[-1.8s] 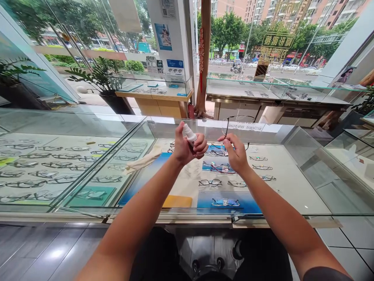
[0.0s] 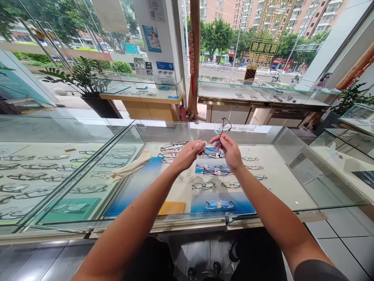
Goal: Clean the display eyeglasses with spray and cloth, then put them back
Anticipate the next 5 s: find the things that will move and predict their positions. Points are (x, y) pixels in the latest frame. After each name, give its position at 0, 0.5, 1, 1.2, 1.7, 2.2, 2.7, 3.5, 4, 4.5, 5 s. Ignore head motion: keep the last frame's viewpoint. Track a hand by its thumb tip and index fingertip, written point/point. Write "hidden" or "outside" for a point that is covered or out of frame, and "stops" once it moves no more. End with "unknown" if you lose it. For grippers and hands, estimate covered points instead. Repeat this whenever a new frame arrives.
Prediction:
small spray bottle: (200, 146) (147, 127) (139, 133) (136, 135) (142, 140) stops
thin dark-framed eyeglasses: (222, 135) (223, 134) (222, 134) (222, 135) (223, 137) (222, 139) (219, 139) (216, 141) (209, 144) (208, 144) (208, 147)
beige cleaning cloth: (131, 167) (131, 167) (131, 167) (131, 167) (135, 165) (138, 164) (200, 149) (199, 148) (199, 146) (202, 147) (204, 147)
left hand: (205, 141)/(201, 153) (159, 125)/(158, 129) unknown
right hand: (220, 137)/(215, 143) (221, 136)/(215, 142) (219, 137)/(215, 143) (219, 137)/(215, 143) (223, 138)/(218, 145) (220, 140)/(215, 147) (218, 141)/(215, 148) (215, 141)/(212, 148) (208, 147)/(206, 155) (208, 148)/(205, 156) (208, 151)/(207, 159)

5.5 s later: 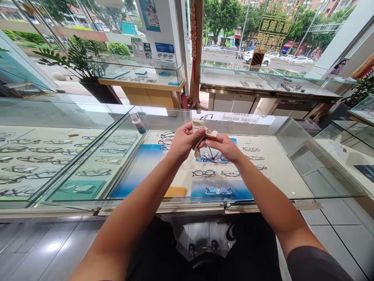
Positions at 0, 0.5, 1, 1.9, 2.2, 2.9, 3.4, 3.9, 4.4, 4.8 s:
thin dark-framed eyeglasses: (206, 135) (209, 132) (209, 134) (207, 134) (220, 125) (216, 125) (213, 126) (212, 127) (215, 125) (219, 124)
beige cleaning cloth: (200, 134) (201, 130) (201, 132) (200, 134) (202, 136) (208, 143) (205, 144) (204, 144) (208, 139) (212, 138)
left hand: (207, 129)/(204, 133) (201, 121)/(206, 124) (210, 134)/(209, 128) (201, 122)/(205, 122) (201, 124)/(201, 123) (211, 129)/(211, 138) (214, 136)/(212, 138) (214, 131)/(210, 137) (218, 135)/(216, 134) (212, 126)/(214, 134)
right hand: (204, 142)/(200, 148) (208, 135)/(204, 141) (207, 139)/(204, 145) (208, 136)/(204, 143) (217, 125)/(213, 132) (214, 126)/(208, 129) (211, 129)/(204, 129) (209, 129)/(202, 130) (214, 125)/(207, 126) (218, 123)/(214, 125)

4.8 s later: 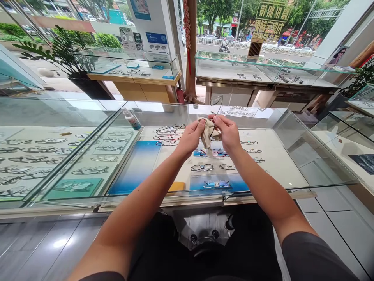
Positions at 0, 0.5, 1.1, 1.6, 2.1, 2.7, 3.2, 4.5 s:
thin dark-framed eyeglasses: (214, 117) (226, 108) (228, 109) (229, 107) (228, 107) (228, 107) (228, 106) (212, 116)
beige cleaning cloth: (207, 132) (198, 123) (211, 133) (200, 126) (207, 131) (209, 133) (216, 137) (208, 136)
left hand: (206, 119)/(209, 127) (199, 119)/(195, 117) (211, 136)/(212, 135) (202, 126)/(201, 123) (209, 132)/(209, 131) (210, 134)/(210, 133) (211, 138)/(212, 139) (212, 124)/(212, 131)
right hand: (213, 116)/(209, 118) (228, 107)/(221, 108) (229, 106)/(223, 107) (229, 107)/(222, 106) (228, 107)/(221, 107) (228, 107)/(221, 107) (229, 106)/(222, 106) (210, 118)/(206, 119)

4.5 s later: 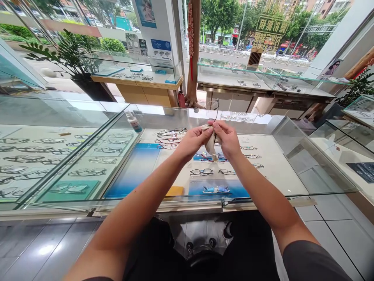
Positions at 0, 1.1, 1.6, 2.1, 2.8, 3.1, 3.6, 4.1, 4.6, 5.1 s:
thin dark-framed eyeglasses: (214, 121) (212, 122) (227, 115) (219, 124) (220, 123) (237, 114) (229, 118) (228, 118) (218, 123) (214, 129)
beige cleaning cloth: (210, 140) (204, 144) (198, 133) (207, 133) (212, 136) (209, 140) (152, 148) (148, 151) stops
left hand: (215, 129)/(214, 136) (212, 126)/(211, 134) (195, 115)/(198, 127) (204, 122)/(211, 124) (216, 132)/(223, 135) (206, 124)/(210, 130) (157, 132)/(152, 137) (148, 120)/(153, 109) (185, 127)/(195, 122) (212, 139)/(204, 117)
right hand: (213, 124)/(208, 124) (211, 126)/(207, 126) (229, 115)/(223, 117) (212, 125)/(211, 129) (214, 125)/(210, 129) (237, 111)/(233, 116) (228, 114)/(225, 122) (226, 117)/(224, 125) (219, 126)/(219, 133) (215, 132)/(218, 140)

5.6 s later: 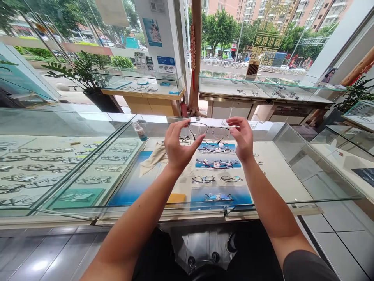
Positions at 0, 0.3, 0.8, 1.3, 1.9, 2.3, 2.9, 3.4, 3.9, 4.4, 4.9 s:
thin dark-framed eyeglasses: (209, 133) (202, 128) (213, 133) (216, 133) (219, 134) (227, 130) (227, 133) (228, 135) (229, 134) (229, 133) (231, 137)
left hand: (204, 135)/(191, 122) (197, 130)/(182, 119) (208, 137)/(194, 125) (208, 137)/(195, 126) (211, 138)/(199, 126) (221, 133)/(210, 120) (218, 138)/(207, 125) (222, 139)/(209, 126) (224, 139)/(209, 125) (219, 136)/(207, 124) (224, 141)/(211, 126)
right hand: (230, 129)/(228, 125) (213, 144)/(217, 154) (197, 151)/(196, 149) (196, 150)/(197, 147) (198, 148)/(197, 145) (203, 144)/(206, 141) (199, 148)/(205, 145) (200, 148)/(207, 147) (204, 147)/(210, 148) (200, 148)/(206, 146) (201, 149)/(210, 152)

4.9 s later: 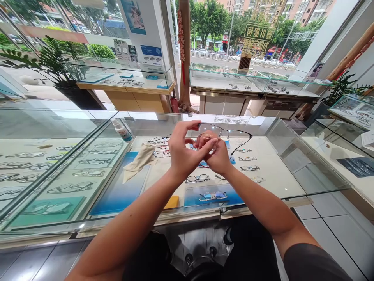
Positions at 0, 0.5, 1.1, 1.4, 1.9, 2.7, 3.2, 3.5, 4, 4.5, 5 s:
thin dark-framed eyeglasses: (224, 135) (227, 139) (227, 139) (223, 135) (204, 119) (204, 121) (202, 121) (202, 122) (206, 130) (206, 133) (209, 135)
left hand: (218, 139)/(202, 123) (218, 142)/(204, 125) (218, 143)/(203, 125) (213, 138)/(198, 121) (197, 126)/(180, 110) (198, 127)/(185, 113) (198, 127)/(183, 112) (197, 127)/(182, 110) (203, 134)/(196, 114) (204, 136)/(197, 115) (208, 137)/(197, 122)
right hand: (192, 150)/(202, 152) (197, 155)/(202, 157) (196, 154)/(199, 157) (194, 151)/(197, 152) (228, 118)/(224, 116) (227, 117)/(218, 118) (224, 119)/(215, 119) (222, 120)/(217, 117) (208, 131)/(207, 133) (207, 134)/(207, 135) (211, 132)/(211, 136)

